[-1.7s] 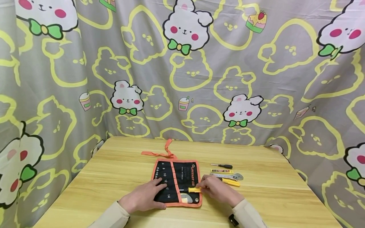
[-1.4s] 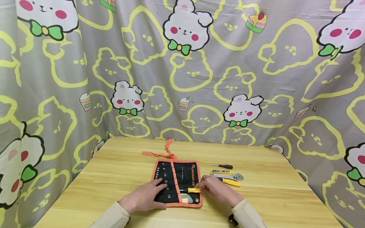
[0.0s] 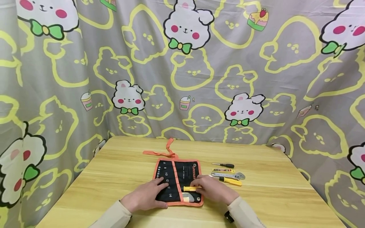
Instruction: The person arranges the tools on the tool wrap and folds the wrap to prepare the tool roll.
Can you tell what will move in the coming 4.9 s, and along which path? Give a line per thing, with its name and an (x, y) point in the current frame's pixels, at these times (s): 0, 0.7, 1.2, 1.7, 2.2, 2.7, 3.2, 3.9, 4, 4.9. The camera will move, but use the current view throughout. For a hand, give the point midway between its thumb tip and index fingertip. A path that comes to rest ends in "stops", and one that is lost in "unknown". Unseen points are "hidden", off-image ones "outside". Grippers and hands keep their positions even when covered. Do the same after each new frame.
right hand: (193, 191) (198, 192) (197, 191) (195, 190) (194, 190) (192, 190) (193, 191) (187, 191) (187, 191) (184, 189)

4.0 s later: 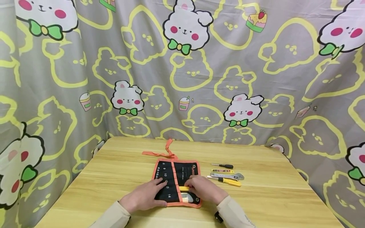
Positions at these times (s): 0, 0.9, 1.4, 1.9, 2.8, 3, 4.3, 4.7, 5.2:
right hand: (186, 191) (183, 190) (183, 189) (183, 190) (184, 189) (186, 186) (232, 184) (233, 187) (234, 187)

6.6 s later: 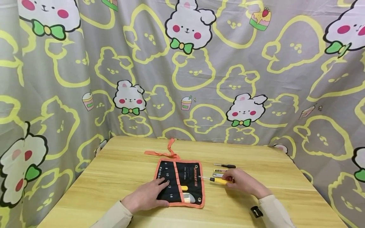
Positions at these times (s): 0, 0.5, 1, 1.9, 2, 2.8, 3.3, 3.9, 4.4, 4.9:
yellow-handled screwdriver: (218, 180) (208, 182) (204, 184) (195, 183) (195, 183) (192, 183) stops
right hand: (225, 184) (215, 185) (210, 186) (200, 184) (200, 184) (196, 185) (195, 186) (193, 185) (193, 183) (194, 186)

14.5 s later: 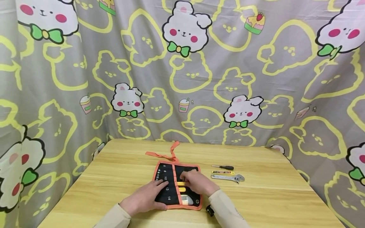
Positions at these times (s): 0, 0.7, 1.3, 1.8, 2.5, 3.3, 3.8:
right hand: (182, 184) (192, 181) (210, 178) (224, 176) (233, 183) (236, 184) (235, 187)

